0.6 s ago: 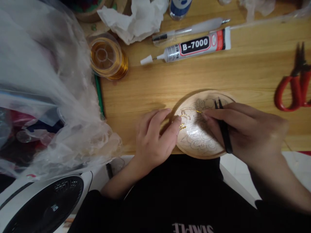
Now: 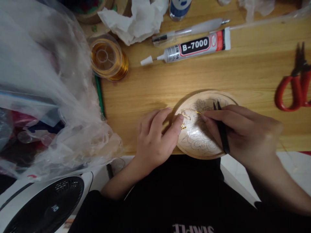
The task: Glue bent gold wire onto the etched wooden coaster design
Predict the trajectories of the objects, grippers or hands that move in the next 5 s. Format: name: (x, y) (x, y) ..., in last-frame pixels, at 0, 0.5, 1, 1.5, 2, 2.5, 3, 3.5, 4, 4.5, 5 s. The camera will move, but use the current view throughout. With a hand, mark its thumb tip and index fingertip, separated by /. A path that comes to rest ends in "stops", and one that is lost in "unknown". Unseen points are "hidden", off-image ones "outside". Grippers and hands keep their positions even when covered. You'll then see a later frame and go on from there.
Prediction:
round etched wooden coaster: (206, 124) (206, 124) (207, 125) (205, 125) (205, 125) (204, 125) (207, 125) (207, 125) (209, 124) (214, 117) (215, 116)
black tweezers: (222, 128) (221, 128) (268, 129) (222, 128) (215, 119) (214, 118) (210, 125) (215, 129) (262, 130) (254, 136) (235, 122)
bent gold wire strand: (195, 111) (195, 111) (204, 115) (192, 114) (185, 114) (184, 114) (184, 114) (186, 115) (198, 123) (200, 120) (193, 116)
left hand: (175, 126)/(182, 117) (178, 127)/(183, 114) (187, 138)/(182, 115) (198, 163)/(182, 115) (197, 160)/(182, 115) (196, 158)/(182, 114) (195, 157)/(182, 114) (194, 156)/(182, 114) (196, 154)/(184, 115) (209, 149)/(188, 114) (210, 151)/(186, 113)
right hand: (203, 119)/(204, 116) (204, 119)/(205, 116) (240, 120)/(226, 108) (198, 125)/(194, 114) (193, 119)/(185, 113) (190, 119)/(182, 115) (188, 118)/(182, 114) (193, 121)/(191, 116) (234, 120)/(233, 109) (225, 128)/(221, 119) (210, 117)/(207, 109)

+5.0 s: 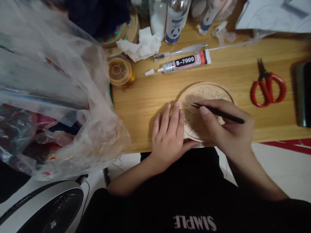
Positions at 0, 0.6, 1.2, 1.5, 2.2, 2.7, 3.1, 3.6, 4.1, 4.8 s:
round etched wooden coaster: (206, 112) (198, 101) (199, 100) (202, 99) stops
black tweezers: (219, 113) (215, 119) (209, 115) (211, 116) (211, 114) (210, 116) (215, 116) (203, 109) (200, 109) (198, 112)
bent gold wire strand: (189, 113) (192, 111) (191, 108) (191, 107) (189, 105) (189, 107) (189, 107) (182, 108) (180, 109) (178, 109)
left hand: (204, 141)/(182, 111) (200, 128)/(180, 109) (205, 129)/(182, 110) (201, 130)/(181, 110) (177, 122)/(177, 109) (179, 121)/(179, 110) (180, 123)/(180, 111) stops
right hand: (201, 111)/(198, 105) (206, 116)/(201, 110) (202, 111)/(194, 110) (211, 109)/(200, 111) (212, 105)/(200, 109) (207, 109)/(199, 110) (199, 114)/(195, 105) (185, 112)/(184, 108) (183, 111)/(181, 108) (180, 114)/(179, 110)

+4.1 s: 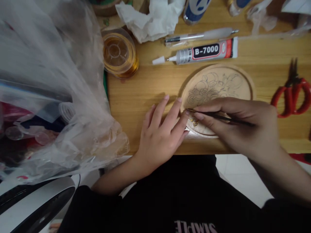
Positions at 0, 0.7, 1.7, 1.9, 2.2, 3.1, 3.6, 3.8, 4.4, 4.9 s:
black tweezers: (221, 118) (217, 121) (220, 117) (219, 117) (219, 118) (243, 124) (224, 134) (225, 134) (223, 134) (222, 134)
bent gold wire strand: (192, 112) (189, 112) (190, 111) (189, 112) (188, 112) (200, 115) (200, 118) stops
right hand: (196, 116)/(195, 113) (192, 120)/(192, 115) (195, 113)/(195, 118) (195, 112)/(195, 119) (197, 110)/(196, 116) (219, 118)/(216, 111) (209, 126)/(206, 125) (210, 126)/(206, 125) (209, 126)/(203, 125) (209, 126)/(203, 125)

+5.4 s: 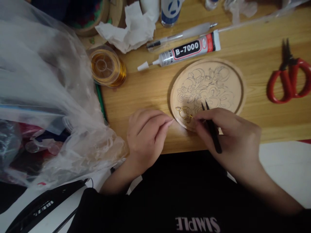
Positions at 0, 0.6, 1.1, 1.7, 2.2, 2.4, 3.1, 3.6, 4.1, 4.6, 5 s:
black tweezers: (212, 127) (213, 128) (212, 128) (212, 127) (213, 126) (215, 126) (203, 125) (203, 122) stops
bent gold wire strand: (189, 115) (189, 116) (189, 116) (189, 115) (189, 115) (188, 115) (181, 112) (179, 110) stops
left hand: (170, 119)/(171, 120) (185, 129)/(179, 112) (184, 128)/(180, 112) (181, 127)/(177, 110) (181, 126)/(181, 112) (182, 125)/(179, 112) (180, 127)/(178, 113) (178, 125)/(177, 113) stops
right hand: (198, 122)/(194, 120) (197, 121)/(195, 121) (198, 122)/(195, 121) (197, 122)/(194, 120) (196, 121)/(195, 120) (197, 121)/(196, 119) (189, 123)/(182, 114) (185, 121)/(179, 114) stops

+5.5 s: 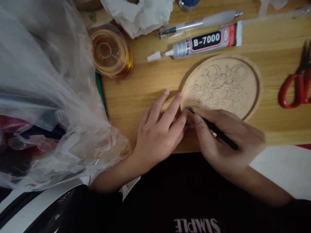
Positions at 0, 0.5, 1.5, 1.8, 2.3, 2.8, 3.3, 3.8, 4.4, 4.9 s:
round etched wooden coaster: (221, 91) (221, 91) (221, 91) (221, 91) (221, 91) (221, 91) (221, 91) (221, 91) (221, 91) (224, 112)
black tweezers: (214, 128) (212, 129) (221, 128) (221, 126) (225, 121) (225, 124) (227, 125) (270, 138) (266, 156) outside
bent gold wire strand: (192, 107) (193, 107) (195, 108) (195, 108) (194, 109) (194, 109) (196, 111) (207, 120) (207, 121) (222, 138)
left hand: (183, 125)/(187, 114) (182, 125)/(188, 113) (186, 125)/(191, 113) (185, 126)/(193, 114) (184, 124)/(190, 112) (183, 124)/(190, 112) (184, 124)/(190, 114) (183, 127)/(191, 114) (188, 125)/(189, 114) (211, 150)/(205, 135)
right hand: (197, 122)/(190, 114) (196, 120)/(190, 113) (198, 122)/(195, 113) (200, 122)/(197, 114) (203, 121)/(200, 113) (204, 123)/(202, 112) (205, 123)/(202, 114) (233, 129)/(243, 118) (245, 137)/(235, 129) outside/(301, 127)

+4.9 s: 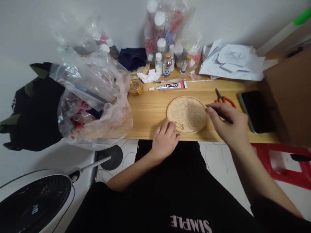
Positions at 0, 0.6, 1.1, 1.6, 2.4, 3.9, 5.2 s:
black tweezers: (220, 113) (192, 129) (188, 126) (186, 125) (185, 126) (185, 124) (187, 122)
bent gold wire strand: (184, 124) (179, 121) (178, 120) (177, 119) (176, 119) (183, 108) (186, 105)
right hand: (207, 111)/(205, 110) (181, 121)/(184, 120) (178, 120)/(181, 118) (178, 120)/(180, 118) (176, 121)/(176, 118) (177, 125)/(175, 122) (179, 126)/(175, 121)

